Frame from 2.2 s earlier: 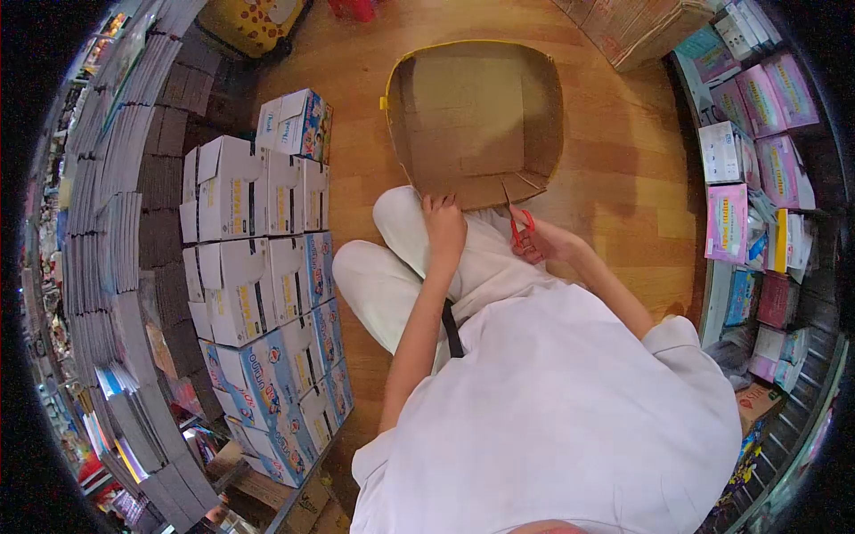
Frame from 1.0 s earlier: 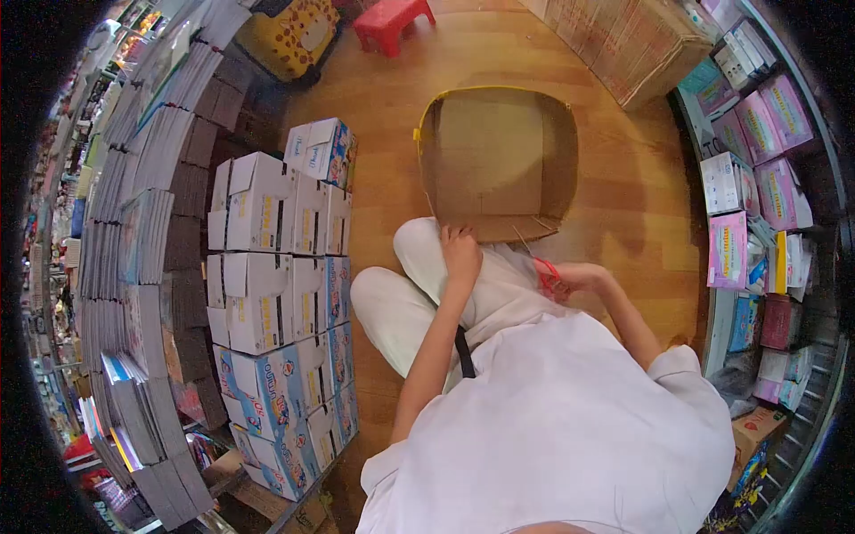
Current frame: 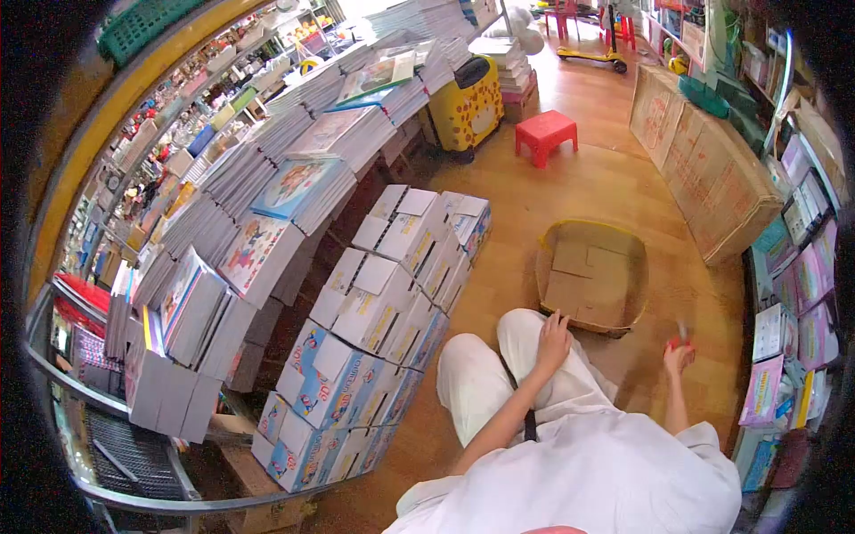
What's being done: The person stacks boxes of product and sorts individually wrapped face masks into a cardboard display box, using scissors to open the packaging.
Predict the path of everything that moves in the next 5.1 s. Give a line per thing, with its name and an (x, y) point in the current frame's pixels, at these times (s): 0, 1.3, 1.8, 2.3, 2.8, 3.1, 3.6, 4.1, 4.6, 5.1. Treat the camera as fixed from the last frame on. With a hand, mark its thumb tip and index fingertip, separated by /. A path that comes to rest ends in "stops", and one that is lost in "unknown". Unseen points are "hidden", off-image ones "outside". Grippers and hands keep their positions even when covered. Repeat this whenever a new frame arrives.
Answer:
open cardboard box with yellow taped rim: (592, 276) (595, 270) (687, 298) (793, 427) (767, 486) (776, 467) (776, 467) (776, 467) (776, 467) hidden
red-handled scissors: (681, 342) (612, 374) stops
pink box of face masks: (764, 390) (764, 390) (764, 390) (764, 390) (764, 390) (764, 390) (769, 389) (749, 393) (593, 300) (502, 356)
black and grey printed mask packets: hidden hidden hidden hidden hidden hidden hidden hidden (555, 298) (471, 364)
clear plastic bag with blue header: hidden hidden hidden hidden hidden (787, 406) (787, 406) (766, 400) (613, 295) (522, 345)
left hand: (568, 335)/(566, 314) (569, 331)/(565, 314) (574, 334)/(573, 310) (571, 337)/(565, 335) (571, 336)/(564, 333) (570, 336)/(563, 332) (572, 336)/(566, 331) (570, 333)/(564, 333) (512, 326)/(507, 306) (465, 395)/(456, 379)
right hand: (671, 342)/(687, 339) (650, 294)/(651, 295) (708, 347)/(705, 353) (730, 476)/(735, 481) (758, 446)/(747, 469) (778, 440)/(768, 443) (767, 406)/(777, 408) (747, 400)/(747, 399) (610, 346)/(611, 338) (542, 399)/(534, 382)

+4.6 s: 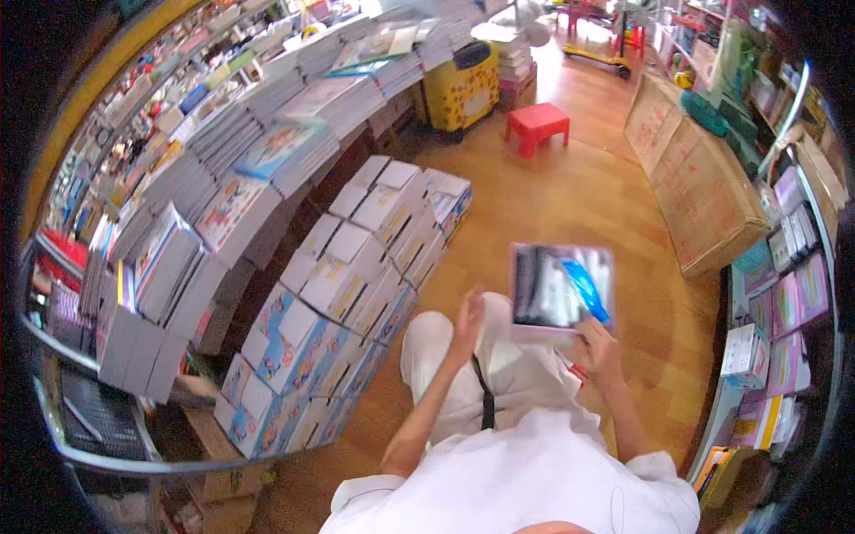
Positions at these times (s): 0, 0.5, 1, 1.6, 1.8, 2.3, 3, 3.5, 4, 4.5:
pink box of face masks: (562, 290) (462, 335) (459, 322) (459, 322) (459, 322) (446, 326) (468, 331) stops
black and grey printed mask packets: (525, 284) (435, 342) (434, 334) (417, 342) (410, 337) (522, 280) (588, 318) (559, 320) stops
clear plastic bag with blue header: (584, 288) (487, 327) (478, 319) (469, 330) (470, 329) (474, 324) (479, 316) (479, 316) (473, 319) (570, 254)
stack of white face masks: hidden (453, 338) (453, 338) (453, 338) (452, 338) (450, 336) (447, 335) (423, 335) (423, 338) (438, 339)
left hand: (479, 308)/(477, 287) (426, 373)/(419, 355) (452, 350)/(419, 328) (415, 362)/(410, 358) (382, 366)/(368, 357) (475, 340)/(447, 310) (469, 354)/(435, 334) (433, 346)/(418, 336) (436, 351)/(420, 337) (452, 355)/(431, 340)
right hand: (575, 339)/(578, 331) (503, 383)/(496, 366) (483, 336)/(482, 314) (469, 351)/(466, 336) (469, 356)/(466, 333) (562, 288)/(561, 270) (583, 331)/(586, 317) (508, 311)/(507, 295) (483, 343)/(496, 337) (616, 264)/(611, 268)

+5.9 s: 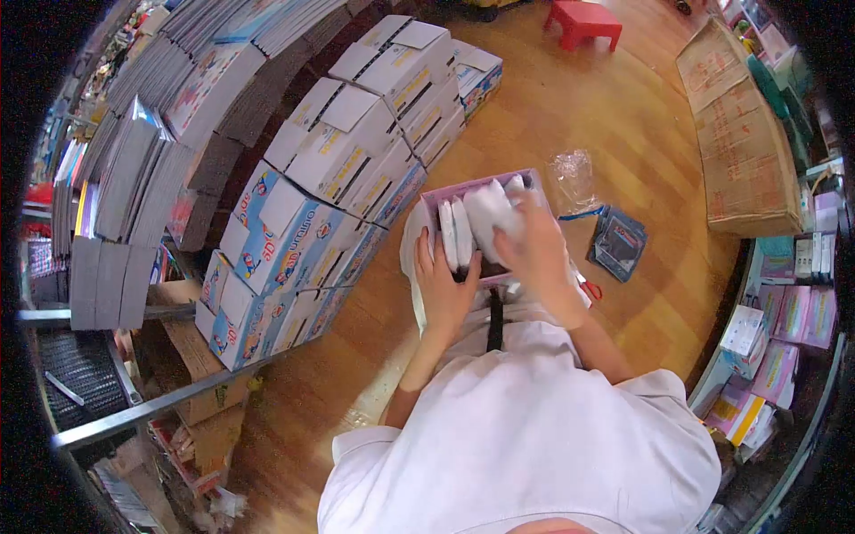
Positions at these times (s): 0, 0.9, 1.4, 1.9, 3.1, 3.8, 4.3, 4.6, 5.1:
stack of white face masks: (456, 232) (449, 249) (461, 255) (460, 265) (499, 238) (484, 241) (476, 242) (467, 241) (456, 259)
left hand: (476, 261)/(435, 231) (405, 242)/(423, 219) (394, 247)/(418, 205) (397, 254)/(414, 211) (495, 284)/(447, 230) (453, 266)/(452, 245) (427, 274)/(445, 248) (467, 261)/(446, 242) (447, 272)/(437, 250)
right hand: (507, 229)/(514, 195) (485, 258)/(494, 216) (500, 274)/(489, 210) (485, 279)/(483, 217) (518, 247)/(523, 196) (501, 249)/(519, 203) (495, 246)/(515, 207) (524, 242)/(513, 209) (529, 223)/(513, 230)

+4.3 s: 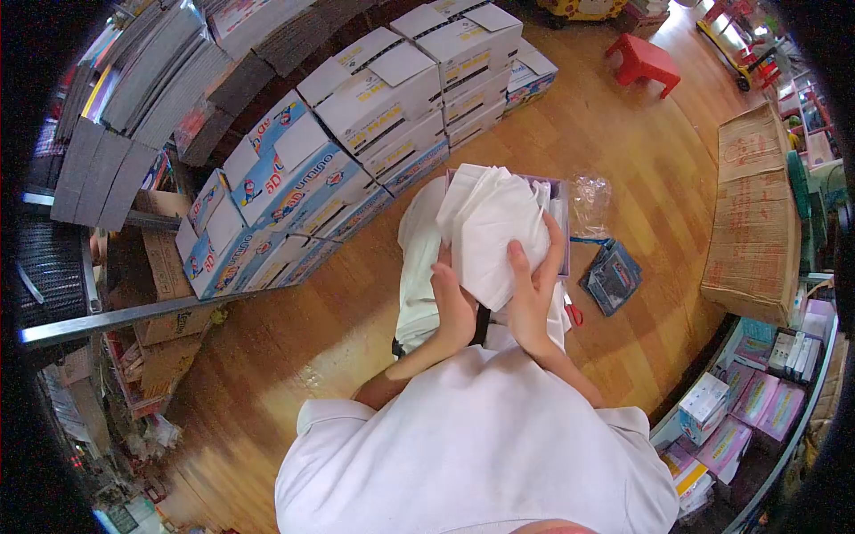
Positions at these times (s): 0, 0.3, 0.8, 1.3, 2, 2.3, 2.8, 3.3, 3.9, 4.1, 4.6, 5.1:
clear plastic bag with blue header: (590, 208) (590, 208) (590, 208) (590, 208) (590, 208) (590, 208) (590, 208) (585, 203) (622, 250) (586, 239) (486, 119) (508, 133)
stack of white face masks: (494, 235) (487, 231) (469, 246) (458, 217) (483, 227) (489, 234) (547, 242) (600, 223) (670, 294) (638, 271) (672, 240) (533, 243)
white folded face mask: hidden hidden (520, 203) (593, 224) hidden hidden hidden hidden hidden hidden hidden hidden
left hand: (436, 253)/(459, 232) (482, 251)/(463, 226) (458, 257)/(451, 231) (450, 220)/(442, 206) (468, 227)/(469, 215) (473, 236)/(460, 228) (533, 249)/(507, 219) (455, 188)/(445, 164) (549, 208)/(559, 181) (546, 273)/(560, 246) (460, 183)/(475, 149) (489, 193)/(498, 152)
right hand: (513, 245)/(541, 213) (545, 250)/(541, 214) (551, 233)/(532, 235) (642, 243)/(623, 246) (524, 230)/(532, 220) (546, 242)/(560, 219) (561, 260)/(563, 236) (604, 221)/(601, 222) (682, 272)/(666, 245) (647, 274)/(638, 235) (666, 267)/(666, 184) (537, 257)/(543, 220)

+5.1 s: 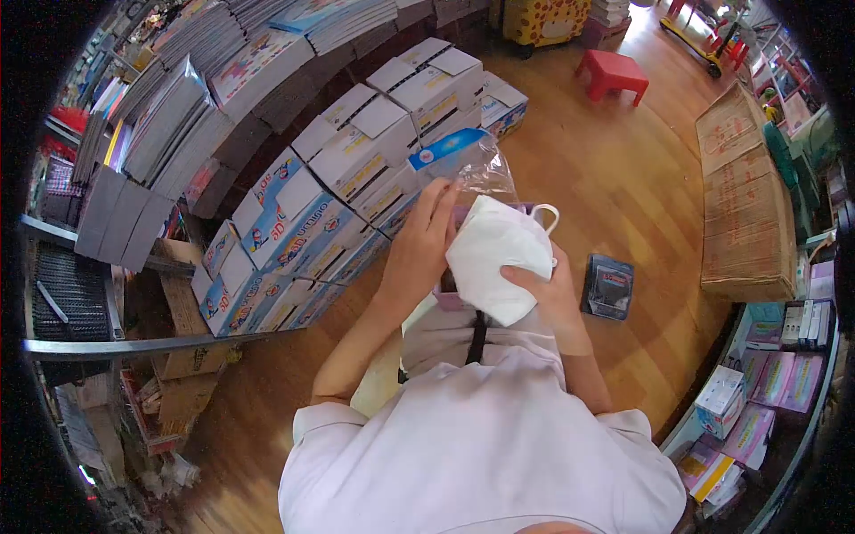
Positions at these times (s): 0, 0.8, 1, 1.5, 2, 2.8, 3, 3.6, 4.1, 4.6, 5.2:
clear plastic bag with blue header: (465, 167) (462, 169) (470, 160) (474, 194) (452, 196) (436, 215) (440, 222) (427, 238) (432, 246) (505, 230) (486, 301)
stack of white face masks: (500, 259) (526, 250) (526, 243) (513, 230) (503, 255) (467, 233) (456, 232) (432, 238) (427, 241) (507, 225) (483, 294)
left hand: (455, 221)/(457, 185) (484, 265)/(510, 229) (487, 270)/(520, 236) (500, 285)/(534, 246) (502, 260)/(476, 207) (491, 261)/(478, 238) (491, 268)/(479, 244) (482, 271)/(484, 252) (477, 271)/(480, 253) (504, 345)/(510, 315) (480, 291)/(478, 259)
right hand: (503, 270)/(507, 238) (527, 252)/(538, 225) (532, 244)/(546, 220) (522, 247)/(537, 214) (509, 261)/(519, 230) (508, 265)/(510, 249) (504, 258)/(505, 242) (498, 261)/(498, 241) (518, 251)/(524, 230) (550, 243)/(556, 221) (565, 244)/(567, 194)

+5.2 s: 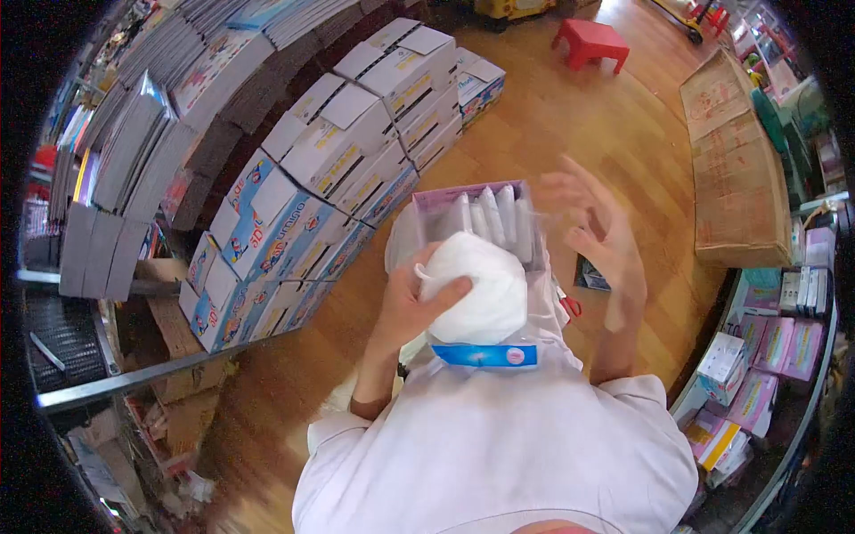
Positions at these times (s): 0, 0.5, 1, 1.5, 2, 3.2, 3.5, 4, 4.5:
clear plastic bag with blue header: (478, 296) (485, 311) (483, 316) (481, 323) (485, 322) (485, 326) (483, 328) (524, 304) (575, 217)
stack of white face masks: (474, 287) (477, 309) (476, 313) (476, 319) (482, 316) (480, 326) (482, 330) (523, 298) (575, 214)
left hand: (471, 285)/(466, 250) (442, 283)/(444, 256) (443, 291)/(451, 278) (429, 297)/(443, 293) (391, 255)/(416, 248) (467, 310)/(473, 288) (460, 312)/(467, 292) (456, 274)/(468, 243) (490, 269)/(461, 198)
right hand: (559, 230)/(557, 174) (498, 275)/(491, 265) (521, 268)/(501, 262) (542, 291)/(515, 298) (548, 301)/(531, 309) (508, 302)/(495, 291) (509, 302)/(492, 288) (543, 330)/(539, 288) (576, 229)/(573, 230)

